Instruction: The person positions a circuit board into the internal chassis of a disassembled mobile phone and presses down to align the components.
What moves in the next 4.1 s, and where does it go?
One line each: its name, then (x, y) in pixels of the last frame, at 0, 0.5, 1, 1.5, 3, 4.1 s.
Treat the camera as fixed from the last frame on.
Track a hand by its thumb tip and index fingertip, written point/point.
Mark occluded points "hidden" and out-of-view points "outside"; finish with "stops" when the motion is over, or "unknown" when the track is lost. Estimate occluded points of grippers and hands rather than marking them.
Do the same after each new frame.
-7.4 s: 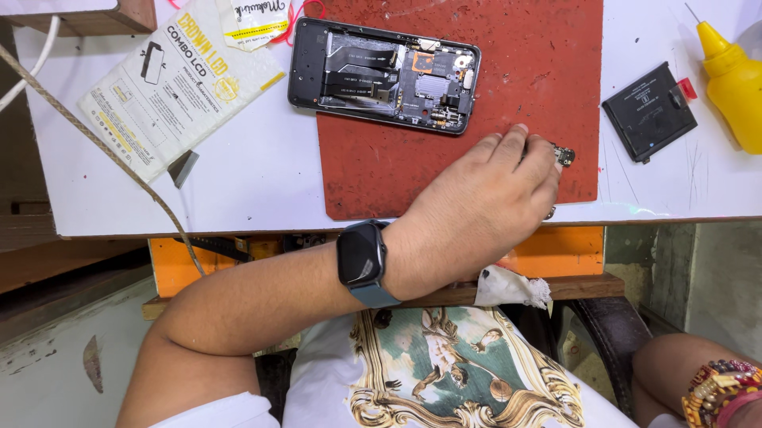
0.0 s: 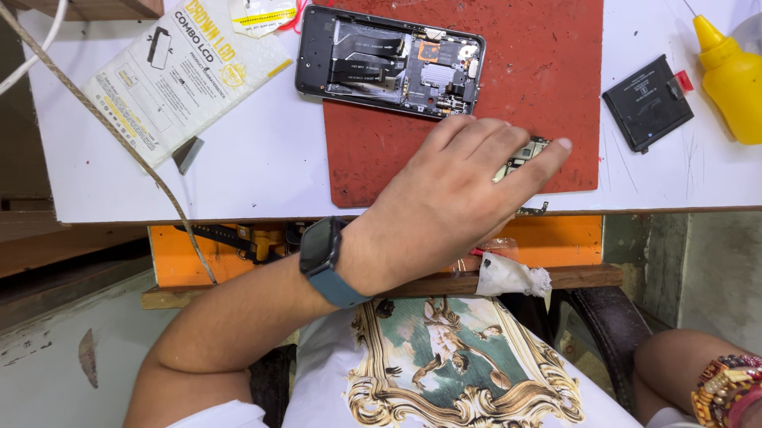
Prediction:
circuit board with three camera lenses: (522, 160) (465, 176) (465, 180) (467, 187) (496, 184) (504, 191)
open black phone chassis: (391, 64) (391, 64) (391, 64) (391, 64) (391, 64) (426, 197)
left hand: (511, 209)/(552, 146) (470, 229)/(473, 157) (471, 228)/(473, 158) (473, 233)/(463, 164) (433, 204)/(430, 155) (386, 231)/(389, 159)

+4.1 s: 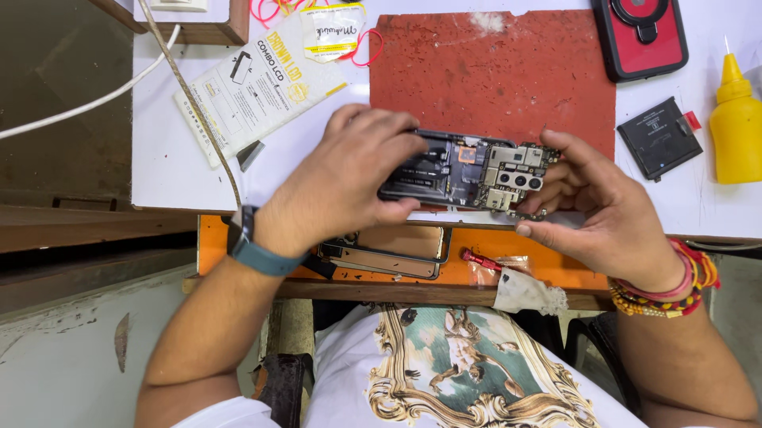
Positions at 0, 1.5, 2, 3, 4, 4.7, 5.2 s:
circuit board with three camera lenses: (516, 178) (489, 177) (488, 178) (486, 174) (483, 174) (477, 168) (474, 161)
open black phone chassis: (450, 170) (425, 163) (425, 165) (431, 161) (435, 168) (432, 166) (428, 158)
left hand: (412, 208)/(420, 142) (412, 207)/(422, 142) (414, 209)/(421, 141) (438, 225)/(445, 166) (453, 245)/(447, 184) (451, 237)/(458, 173) (452, 229)/(450, 146)
right hand: (526, 231)/(541, 135) (508, 230)/(505, 134) (518, 216)/(518, 132) (513, 199)/(504, 171) (522, 186)/(517, 169) (523, 169)/(525, 152) (502, 219)/(513, 134)

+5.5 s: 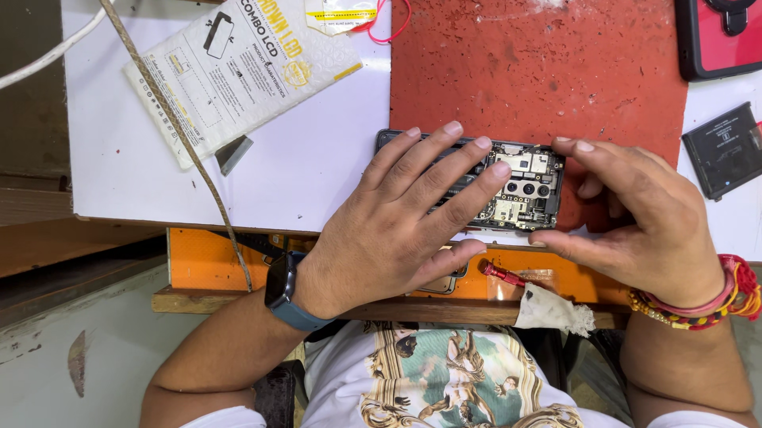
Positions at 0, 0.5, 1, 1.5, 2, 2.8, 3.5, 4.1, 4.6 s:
left hand: (482, 254)/(502, 172) (480, 251)/(516, 204) (474, 246)/(511, 209) (478, 248)/(500, 209) (478, 251)/(495, 210) (482, 260)/(492, 209) (480, 261)/(501, 203) (482, 253)/(515, 203) (480, 254)/(506, 212)
right hand: (539, 243)/(580, 142) (539, 235)/(625, 145) (549, 208)/(598, 161) (549, 206)/(595, 150) (550, 200)/(577, 162) (596, 192)/(583, 176) (574, 170)/(584, 133) (576, 183)/(582, 142) (603, 192)/(611, 138)

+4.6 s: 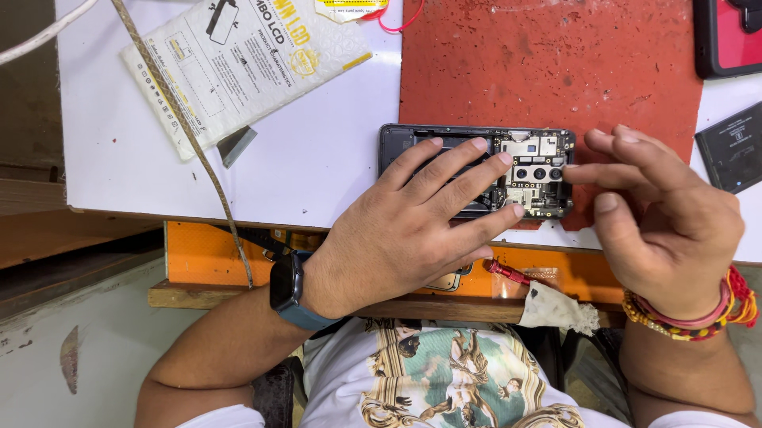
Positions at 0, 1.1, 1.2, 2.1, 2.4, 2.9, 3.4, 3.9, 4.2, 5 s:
left hand: (485, 253)/(514, 210) (489, 264)/(529, 238) (489, 259)/(531, 234) (491, 263)/(519, 228) (491, 264)/(518, 224) (495, 247)/(525, 206) (502, 255)/(516, 187) (503, 274)/(494, 193) stops
right hand: (613, 192)/(624, 137) (603, 189)/(603, 170) (608, 187)/(604, 166) (601, 198)/(608, 170) (558, 208)/(568, 172) (546, 210)/(547, 177) (551, 209)/(547, 182) (560, 205)/(559, 183) (574, 211)/(563, 193) (565, 225)/(551, 195)

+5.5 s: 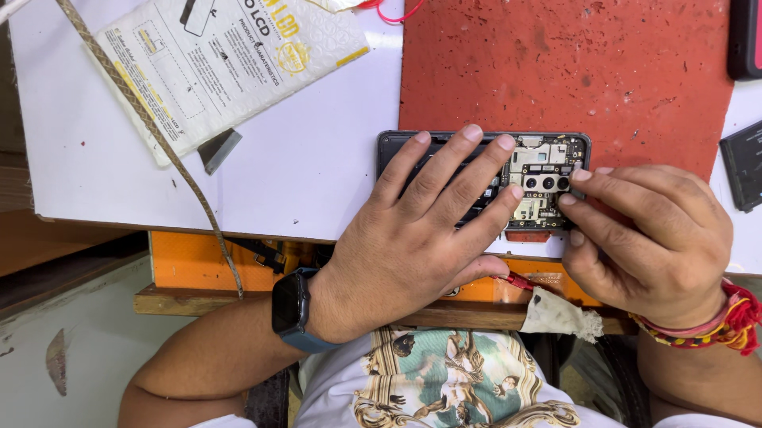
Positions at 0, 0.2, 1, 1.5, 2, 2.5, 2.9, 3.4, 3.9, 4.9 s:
circuit board with three camera lenses: (547, 182) (549, 182) (549, 182) (550, 183) (550, 181) (550, 176) (550, 182) (572, 184) (614, 166) (553, 224)
open black phone chassis: (485, 181) (488, 180) (489, 181) (489, 182) (488, 180) (489, 183) (494, 183) (522, 195) (577, 208) (540, 233)
right hand: (575, 219)/(568, 196) (575, 222)/(567, 199) (566, 215)/(566, 196) (558, 219)/(561, 199) (561, 218)/(560, 201) (583, 208)/(601, 190) (584, 198)/(603, 177) (632, 192)/(665, 136) (646, 183)/(652, 122) (588, 226)/(617, 170)

